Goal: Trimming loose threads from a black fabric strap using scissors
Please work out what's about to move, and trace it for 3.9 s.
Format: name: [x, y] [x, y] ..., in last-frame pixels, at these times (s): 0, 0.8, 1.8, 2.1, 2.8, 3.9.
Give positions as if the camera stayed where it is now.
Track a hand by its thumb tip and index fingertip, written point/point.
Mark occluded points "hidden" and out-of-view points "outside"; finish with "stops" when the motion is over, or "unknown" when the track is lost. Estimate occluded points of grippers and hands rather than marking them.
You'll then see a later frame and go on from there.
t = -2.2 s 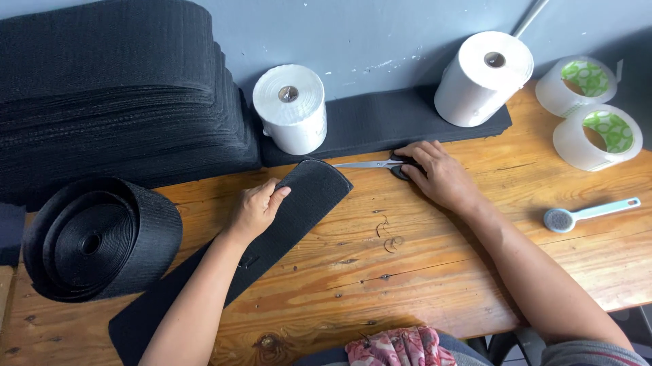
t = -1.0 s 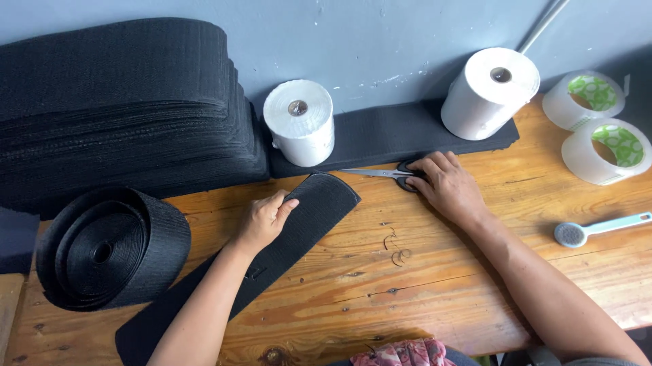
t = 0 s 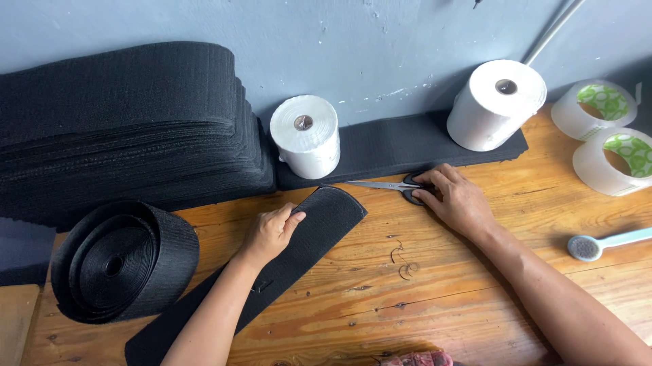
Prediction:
black fabric strap: [261, 280] [259, 279] [258, 279] [261, 281] [276, 297] [278, 300]
black-handled scissors: [398, 187] [418, 184] [416, 187] [415, 193] stops
left hand: [300, 214]/[296, 215] [300, 214]/[295, 213] [299, 213]/[296, 215] [303, 217]/[298, 217] [325, 232]/[313, 238] [327, 232]/[321, 236]
right hand: [414, 193]/[419, 182] [436, 189]/[440, 178] [434, 194]/[439, 180] [404, 207]/[406, 198] [378, 229]/[385, 243] [378, 230]/[374, 230]

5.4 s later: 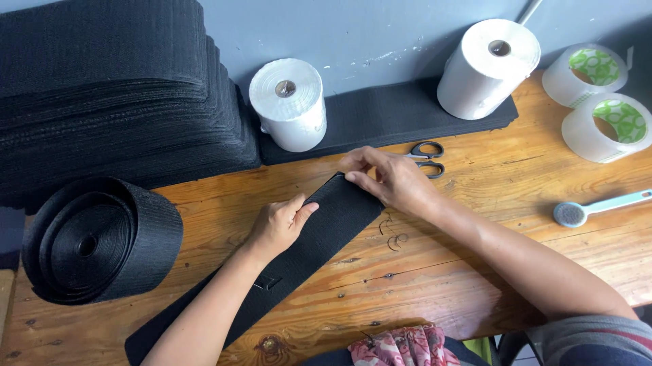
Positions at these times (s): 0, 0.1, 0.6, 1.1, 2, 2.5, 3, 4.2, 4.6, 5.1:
right hand: [347, 176]/[350, 168] [364, 177]/[365, 172] [379, 197]/[383, 207] [399, 179]/[403, 180] [424, 165]/[427, 148] stops

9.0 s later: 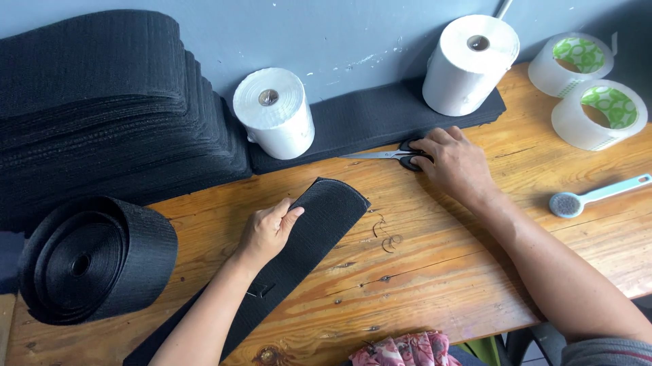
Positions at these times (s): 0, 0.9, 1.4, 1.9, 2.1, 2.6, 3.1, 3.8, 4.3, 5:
black fabric strap: [260, 282] [260, 281] [258, 282] [258, 281] [258, 281] [259, 281] [260, 280] [258, 280] [237, 275] [231, 269]
black-handled scissors: [394, 155] [395, 155] [394, 155] [395, 155] [395, 156] [411, 154] [447, 149] [425, 158] [419, 154] [415, 162]
left hand: [298, 210]/[294, 210] [297, 210]/[294, 209] [297, 209]/[296, 210] [295, 209]/[293, 212] [297, 209]/[295, 211] [296, 209]/[294, 211] [299, 211]/[295, 207] [296, 208]/[295, 210] [276, 201]/[273, 201] [264, 194]/[261, 198]
right hand: [414, 159]/[416, 148] [414, 160]/[416, 148] [413, 160]/[417, 148] [413, 159]/[417, 148] [412, 159]/[416, 149] [432, 158]/[434, 145] [470, 155]/[467, 145] [445, 161]/[441, 147] [433, 159]/[434, 146] [432, 165]/[432, 150]

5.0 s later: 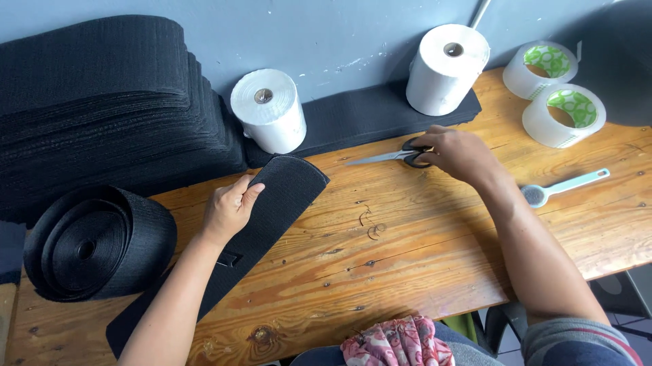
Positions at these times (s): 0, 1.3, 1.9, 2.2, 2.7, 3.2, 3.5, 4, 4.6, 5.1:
black fabric strap: [229, 254] [226, 266] [236, 254] [243, 254] stops
black-handled scissors: [398, 156] [417, 141] [382, 151] [370, 145] stops
left hand: [260, 185]/[257, 189] [263, 197]/[253, 203] [281, 187]/[273, 192] [289, 190]/[280, 193] [291, 192]/[276, 203] [294, 196]/[278, 207] [295, 197]/[280, 208] [294, 198]/[283, 205] [293, 199]/[289, 196] [292, 199]/[286, 204]
right hand: [416, 160]/[416, 146] [433, 148]/[430, 134] [401, 159]/[404, 145] [370, 155]/[370, 148] [333, 201]/[344, 207] [336, 192]/[353, 198] [336, 194]/[346, 199] [338, 194]/[348, 199] [340, 190]/[346, 197] [343, 198]/[353, 201]

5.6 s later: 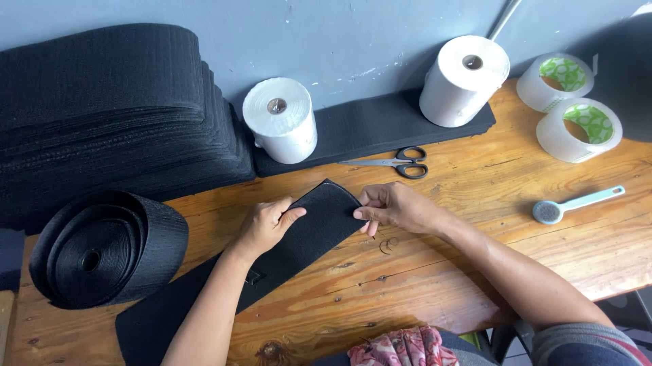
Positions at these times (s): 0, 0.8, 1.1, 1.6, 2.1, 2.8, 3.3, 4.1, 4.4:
black fabric strap: [253, 268] [256, 271] [256, 271] [255, 272] [255, 273] [251, 281] [245, 278] stops
right hand: [355, 218]/[361, 222] [357, 210]/[358, 209] [348, 195]/[346, 195] [340, 191]/[340, 190] [336, 184]/[336, 185] [333, 192]/[333, 189] [337, 195]/[337, 193] [330, 191]/[331, 188] [332, 196]/[330, 181]

